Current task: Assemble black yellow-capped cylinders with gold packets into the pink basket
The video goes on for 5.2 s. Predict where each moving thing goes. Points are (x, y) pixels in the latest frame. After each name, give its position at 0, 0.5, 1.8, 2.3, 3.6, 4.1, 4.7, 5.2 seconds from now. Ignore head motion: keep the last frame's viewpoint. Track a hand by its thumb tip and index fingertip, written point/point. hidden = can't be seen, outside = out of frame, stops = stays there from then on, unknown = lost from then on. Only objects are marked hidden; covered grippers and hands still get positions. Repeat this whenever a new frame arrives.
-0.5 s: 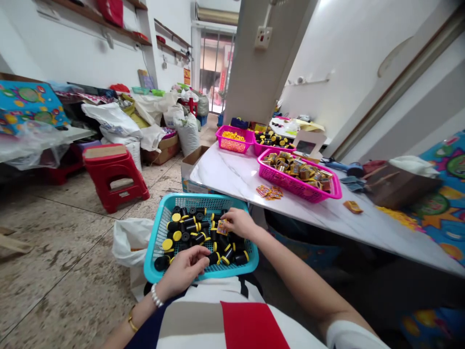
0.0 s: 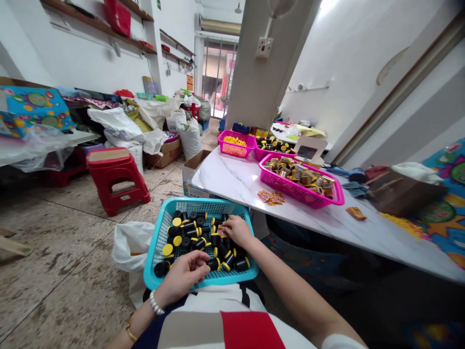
gold printed sleeve packet: (222, 231) (222, 232) (203, 245) (205, 244) (201, 245) (202, 249) stops
black cylinder with yellow cap: hidden hidden hidden hidden (215, 243) (212, 248) (205, 250) (207, 252)
left hand: (212, 265)/(211, 262) (211, 264)/(210, 261) (205, 246)/(206, 249) (202, 247)/(204, 243) (198, 241)/(201, 242) (199, 243)/(203, 247) (211, 253)/(209, 247) (211, 252)/(210, 246)
right hand: (223, 228)/(222, 227) (223, 230)/(222, 229) (211, 248)/(203, 245) (203, 248)/(206, 249) (217, 248)/(211, 236) (212, 251)/(208, 243) (211, 255)/(209, 235) (214, 255)/(214, 243)

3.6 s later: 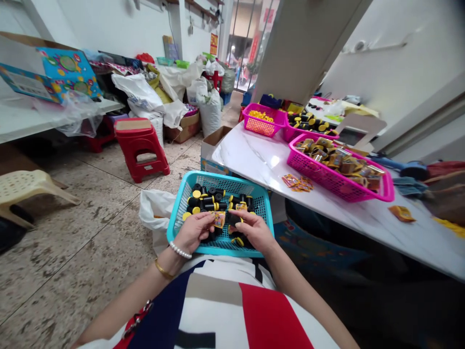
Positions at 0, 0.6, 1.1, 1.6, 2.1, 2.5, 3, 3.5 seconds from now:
gold printed sleeve packet: (219, 219) (221, 223) (219, 224) (223, 225) (224, 225) (224, 229) (224, 226) (223, 220)
black cylinder with yellow cap: (233, 219) (231, 224) (224, 224) (225, 226) (226, 226) (227, 231) (228, 230) (225, 222)
left hand: (217, 215)/(219, 216) (219, 218)/(221, 221) (229, 228)/(227, 222) (229, 227)/(228, 221) (225, 222)/(226, 219) (227, 220)/(223, 230) (227, 219)/(227, 230) (229, 219)/(226, 220)
right hand: (236, 225)/(230, 213) (230, 226)/(227, 218) (229, 230)/(229, 211) (232, 230)/(232, 220) (231, 226)/(230, 221) (230, 231)/(229, 223) (231, 231)/(231, 229) (228, 222)/(228, 221)

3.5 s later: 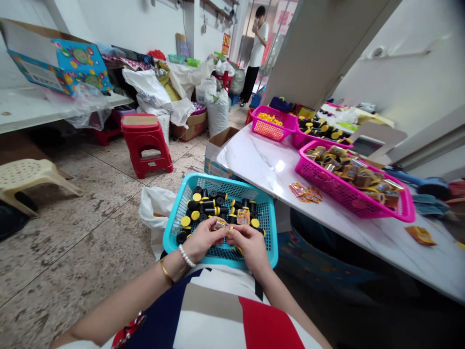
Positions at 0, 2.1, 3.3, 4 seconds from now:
gold printed sleeve packet: hidden hidden (239, 215) (219, 221)
left hand: (231, 228)/(227, 228) (202, 212)/(203, 214) (218, 217)/(217, 220) (212, 214)/(212, 220)
right hand: (230, 231)/(230, 228) (420, 188)/(414, 190) (242, 211)/(239, 212) (225, 217)/(225, 226)

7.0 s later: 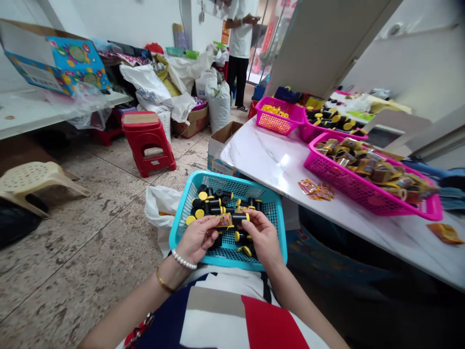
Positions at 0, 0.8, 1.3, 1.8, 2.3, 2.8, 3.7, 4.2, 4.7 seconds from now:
gold printed sleeve packet: (225, 220) (227, 222) (229, 224) (223, 229) (227, 234) (233, 229) (234, 231) hidden hidden
black cylinder with yellow cap: (240, 220) (242, 224) (240, 224) (232, 229) (232, 234) (235, 229) (236, 234) hidden hidden
left hand: (221, 218)/(221, 219) (222, 220)/(222, 221) (226, 221)/(224, 223) (231, 227)/(230, 225) (233, 231)/(233, 228) (236, 227)/(235, 220) (238, 224)/(236, 239) unknown
right hand: (243, 220)/(243, 213) (244, 222)/(245, 218) (238, 225)/(244, 221) (236, 236)/(237, 222) (242, 240)/(238, 229) (239, 237)/(240, 226) (240, 240)/(239, 233) (427, 180)/(424, 178) unknown

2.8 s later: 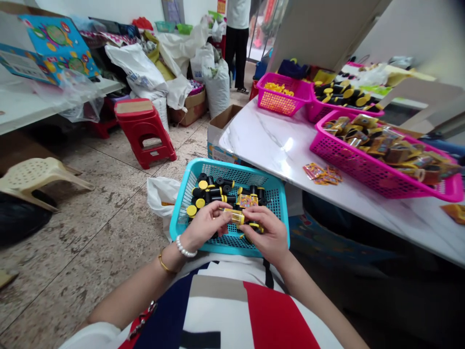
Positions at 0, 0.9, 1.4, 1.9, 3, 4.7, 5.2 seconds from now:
gold printed sleeve packet: hidden hidden hidden hidden (233, 215) (245, 209) (259, 182)
left hand: (236, 215)/(235, 208) (239, 212)/(238, 226) unknown
right hand: (240, 225)/(241, 214) (240, 227)/(240, 221) (457, 155)/(452, 154) unknown

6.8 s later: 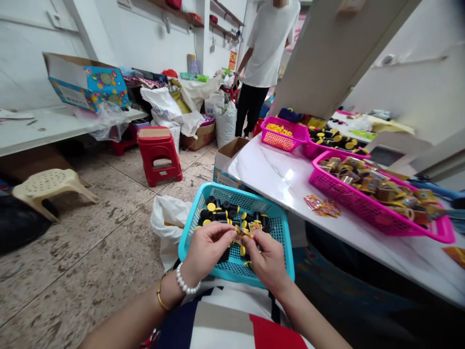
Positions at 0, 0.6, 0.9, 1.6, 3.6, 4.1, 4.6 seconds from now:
left hand: (236, 233)/(238, 232) (227, 237)/(224, 244) unknown
right hand: (245, 237)/(246, 248) (231, 243)/(229, 244) unknown

